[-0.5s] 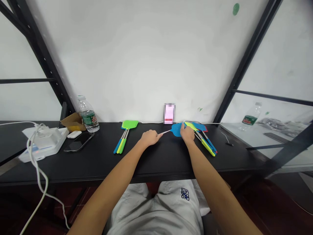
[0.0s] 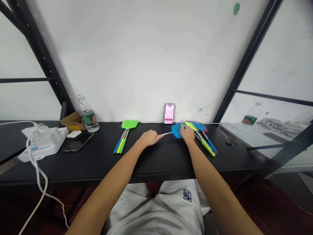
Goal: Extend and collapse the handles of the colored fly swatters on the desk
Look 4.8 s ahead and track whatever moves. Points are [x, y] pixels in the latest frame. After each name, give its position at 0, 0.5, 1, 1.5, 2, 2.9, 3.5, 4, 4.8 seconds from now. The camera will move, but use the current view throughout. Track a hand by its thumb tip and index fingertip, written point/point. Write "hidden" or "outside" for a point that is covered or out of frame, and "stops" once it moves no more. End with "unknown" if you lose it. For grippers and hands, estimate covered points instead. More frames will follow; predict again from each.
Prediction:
blue fly swatter: [171, 133] [170, 133] [170, 132] [168, 132] [143, 124] [132, 127] [130, 132] stops
yellow-green fly swatter: [197, 134] [197, 134] [197, 134] [197, 134] [197, 134] [193, 132] [173, 129] [166, 128] [171, 129]
left hand: [164, 135]/[155, 141] [165, 136]/[157, 141] [165, 136]/[157, 141] [165, 136]/[158, 142] [145, 126]/[143, 127] [135, 130]/[131, 129] [150, 130]/[146, 129] unknown
right hand: [182, 124]/[183, 129] [181, 125]/[182, 129] [179, 124]/[181, 129] [176, 124]/[178, 128] [186, 128]/[191, 127] [193, 132]/[196, 130] [168, 126]/[166, 125] [165, 129]/[162, 124] [169, 125]/[169, 130]

